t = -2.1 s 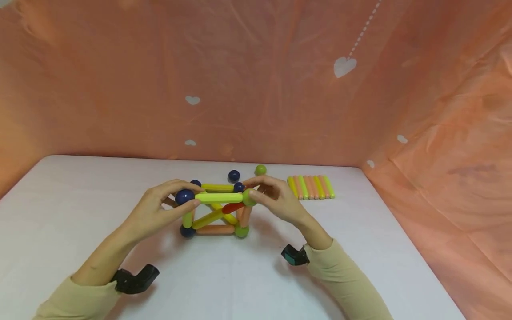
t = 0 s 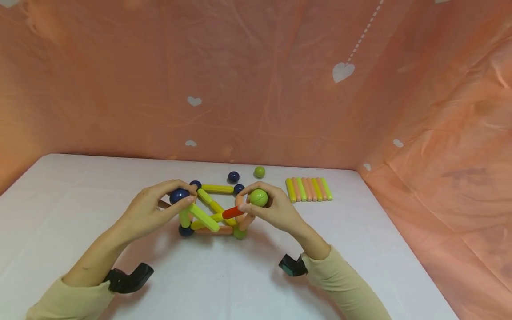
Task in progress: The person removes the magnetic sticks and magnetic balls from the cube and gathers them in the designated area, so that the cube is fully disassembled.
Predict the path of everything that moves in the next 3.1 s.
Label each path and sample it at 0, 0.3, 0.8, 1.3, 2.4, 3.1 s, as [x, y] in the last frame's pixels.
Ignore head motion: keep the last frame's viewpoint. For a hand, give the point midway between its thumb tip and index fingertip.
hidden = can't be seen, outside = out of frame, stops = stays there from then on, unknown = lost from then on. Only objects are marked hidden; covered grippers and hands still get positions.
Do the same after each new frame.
green magnetic ball: [258, 198] [266, 183] [256, 174] [246, 169] [244, 179] [244, 179]
right hand: [237, 202] [251, 183] [250, 173] [242, 168] [245, 217] [238, 224]

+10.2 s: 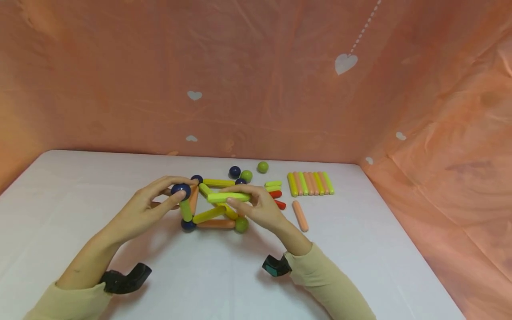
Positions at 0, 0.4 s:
long lime magnetic stick: [229, 197] [264, 194]
right hand: [221, 198] [259, 194]

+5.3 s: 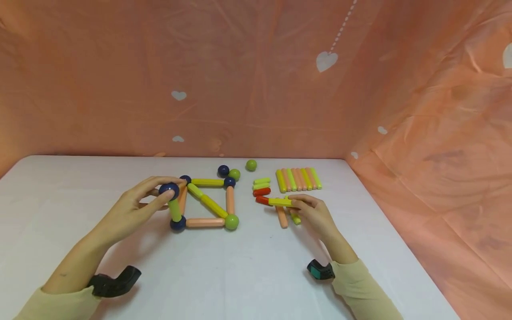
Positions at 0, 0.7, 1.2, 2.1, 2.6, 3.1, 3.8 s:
long yellow magnetic stick: [283, 203] [305, 203] [298, 209] stops
dark blue magnetic ball: [169, 191] [168, 191] [169, 191] [168, 193] [168, 195] [189, 200] hidden
left hand: [175, 188] [175, 188] [175, 188] [179, 175] unknown
right hand: [287, 200] [310, 202] [301, 202] [233, 214] [226, 217] [229, 200] unknown

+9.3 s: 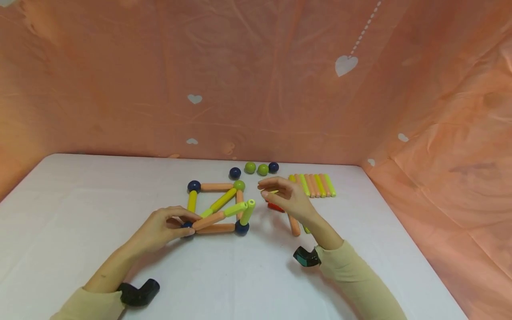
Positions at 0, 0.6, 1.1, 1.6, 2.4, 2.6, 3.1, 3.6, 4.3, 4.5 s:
short red magnetic stick: [276, 207] [276, 207] [276, 207] [276, 207] [276, 207] [273, 199] stops
short lime magnetic stick: [235, 209] [236, 208] [241, 196] [270, 193] [279, 210] [277, 209] stops
right hand: [257, 190] [229, 210] [235, 196] [265, 193] [273, 209] [273, 208] [280, 201] [292, 200] [291, 206] unknown

